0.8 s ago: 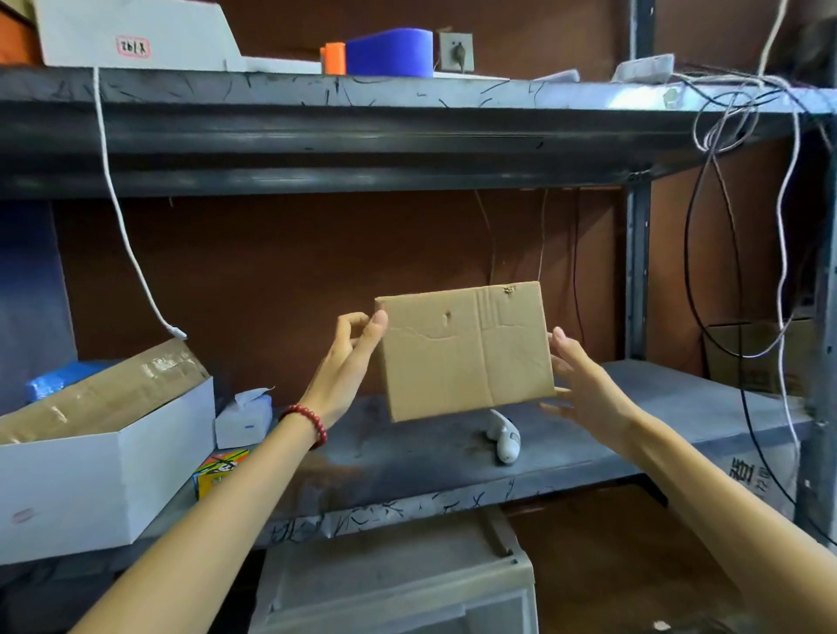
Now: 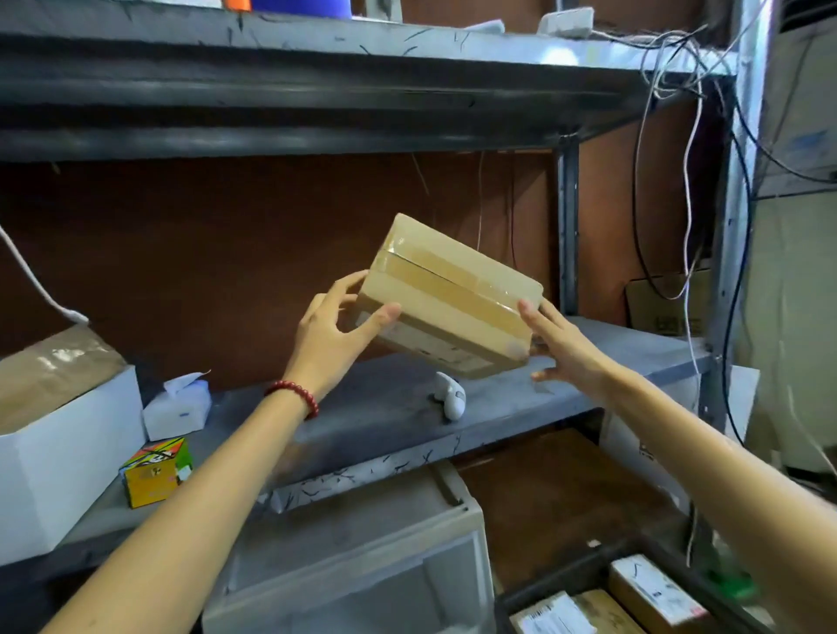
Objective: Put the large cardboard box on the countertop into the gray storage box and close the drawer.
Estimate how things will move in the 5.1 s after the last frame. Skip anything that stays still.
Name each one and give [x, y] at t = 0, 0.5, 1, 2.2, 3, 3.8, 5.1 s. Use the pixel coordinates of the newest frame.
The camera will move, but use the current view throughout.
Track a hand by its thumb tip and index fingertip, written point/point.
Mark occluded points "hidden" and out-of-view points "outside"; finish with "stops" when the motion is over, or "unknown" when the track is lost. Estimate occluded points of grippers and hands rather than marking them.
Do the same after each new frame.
large cardboard box with white label: [449, 295] [597, 412] outside outside outside stops
translucent ribbed plastic drawer door: hidden hidden hidden hidden [364, 582] [356, 586] [374, 629]
left hand: [399, 306]/[375, 274] [552, 382]/[527, 374] [668, 584]/[629, 549] outside [319, 611]/[315, 585] [322, 604]/[322, 596] outside
right hand: [522, 302]/[511, 293] [640, 447]/[690, 391] outside outside [403, 591]/[404, 557] [388, 575]/[390, 565] outside/[400, 628]

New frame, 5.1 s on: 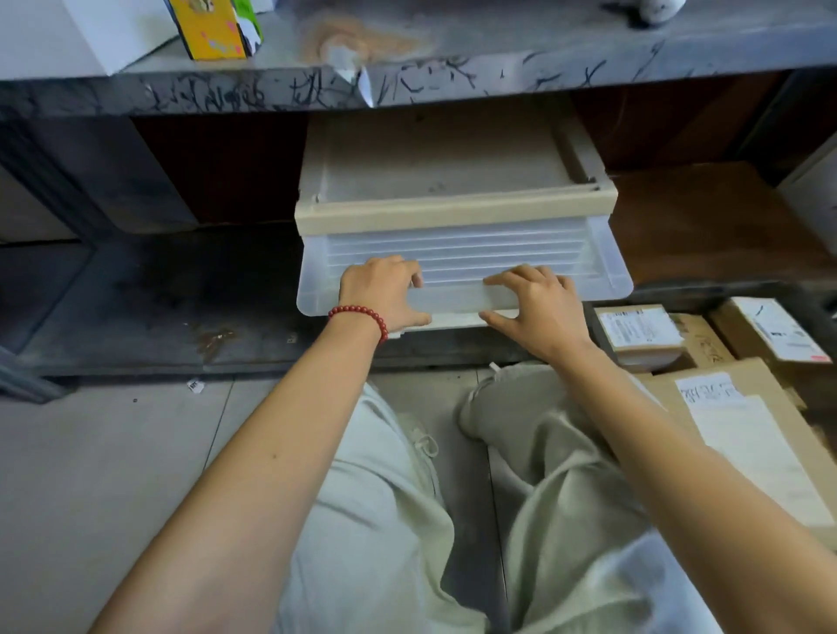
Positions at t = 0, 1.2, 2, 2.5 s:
translucent ribbed plastic drawer door: [463, 265] [468, 306] [454, 288] [455, 278]
left hand: [433, 313]/[418, 281] [432, 378]/[430, 343] [406, 374]/[412, 351] [410, 361]/[407, 327]
right hand: [484, 308]/[489, 274] [491, 381]/[490, 344] [474, 378]/[474, 344] [462, 354]/[468, 326]

